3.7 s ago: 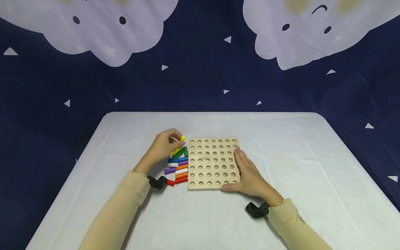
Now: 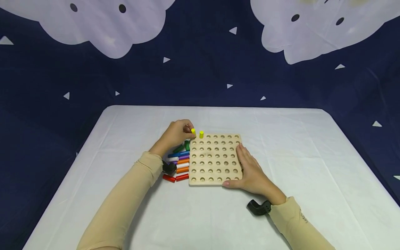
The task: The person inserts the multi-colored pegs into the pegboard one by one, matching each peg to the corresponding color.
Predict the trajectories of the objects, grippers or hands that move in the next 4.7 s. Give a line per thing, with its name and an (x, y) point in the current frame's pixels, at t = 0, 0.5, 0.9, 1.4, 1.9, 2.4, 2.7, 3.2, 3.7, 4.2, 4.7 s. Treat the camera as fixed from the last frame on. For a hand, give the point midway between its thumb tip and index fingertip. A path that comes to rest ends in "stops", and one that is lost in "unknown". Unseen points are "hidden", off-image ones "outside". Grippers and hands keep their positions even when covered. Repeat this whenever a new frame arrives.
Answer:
green peg: (179, 149) (179, 149) (179, 149) (179, 149) (179, 149) (180, 149) (178, 148) (177, 148) (177, 142) (186, 139) (195, 136)
left hand: (195, 134) (195, 136) (195, 136) (187, 136) (180, 147) (181, 150) (180, 151) (180, 150) (179, 145) (187, 141) (197, 139)

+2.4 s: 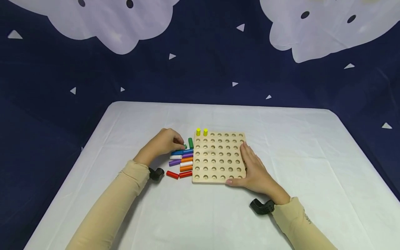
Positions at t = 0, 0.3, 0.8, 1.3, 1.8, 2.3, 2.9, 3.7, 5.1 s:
green peg: (184, 147) (182, 146) (181, 145) (181, 139) (190, 136) (199, 134) (206, 136) stops
left hand: (185, 147) (184, 148) (183, 147) (183, 142) (191, 138) (201, 136) (208, 139) (206, 142) (190, 145)

